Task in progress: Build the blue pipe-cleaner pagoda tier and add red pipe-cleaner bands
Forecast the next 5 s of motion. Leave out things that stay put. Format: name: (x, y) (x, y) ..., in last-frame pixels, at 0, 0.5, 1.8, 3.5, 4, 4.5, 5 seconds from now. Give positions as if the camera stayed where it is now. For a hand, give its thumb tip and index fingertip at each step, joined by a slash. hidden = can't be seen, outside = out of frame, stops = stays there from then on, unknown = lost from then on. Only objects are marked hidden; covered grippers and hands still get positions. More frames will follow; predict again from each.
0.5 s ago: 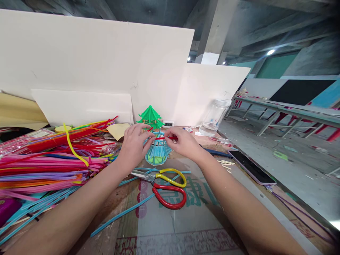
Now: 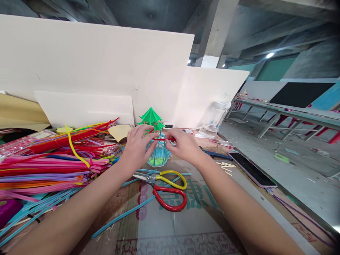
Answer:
scissors with red and yellow handles: (161, 185) (161, 185) (161, 185) (182, 165) (176, 157) (178, 161) (178, 162)
short red pipe cleaner: (160, 139) (162, 138) (164, 127) (157, 122) (158, 128) (160, 136) (159, 135)
left hand: (156, 141)/(159, 136) (160, 139)/(164, 136) (158, 130)/(155, 134) (149, 126)/(147, 130) (153, 132)/(151, 136) (156, 139)/(154, 142) (157, 137)/(155, 141)
right hand: (167, 140)/(165, 140) (167, 138)/(166, 138) (175, 120)/(172, 121) (177, 173)/(170, 162) (170, 160)/(159, 151) (169, 165)/(162, 152) (163, 165)/(164, 156)

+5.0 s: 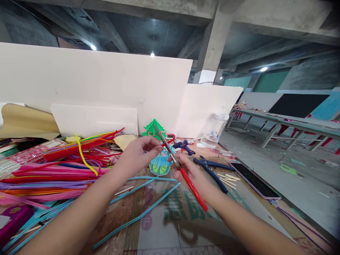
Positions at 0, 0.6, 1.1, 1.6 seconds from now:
scissors with red and yellow handles: (181, 171) (174, 185) (165, 192) (167, 192)
short red pipe cleaner: (164, 145) (144, 131) (154, 142) (150, 139)
left hand: (162, 148)/(160, 151) (144, 134)/(142, 135) (154, 144)/(149, 148) (148, 141)/(150, 142)
right hand: (168, 174)/(168, 165) (176, 191)/(169, 180) (172, 190)/(165, 183) (180, 152)/(184, 155)

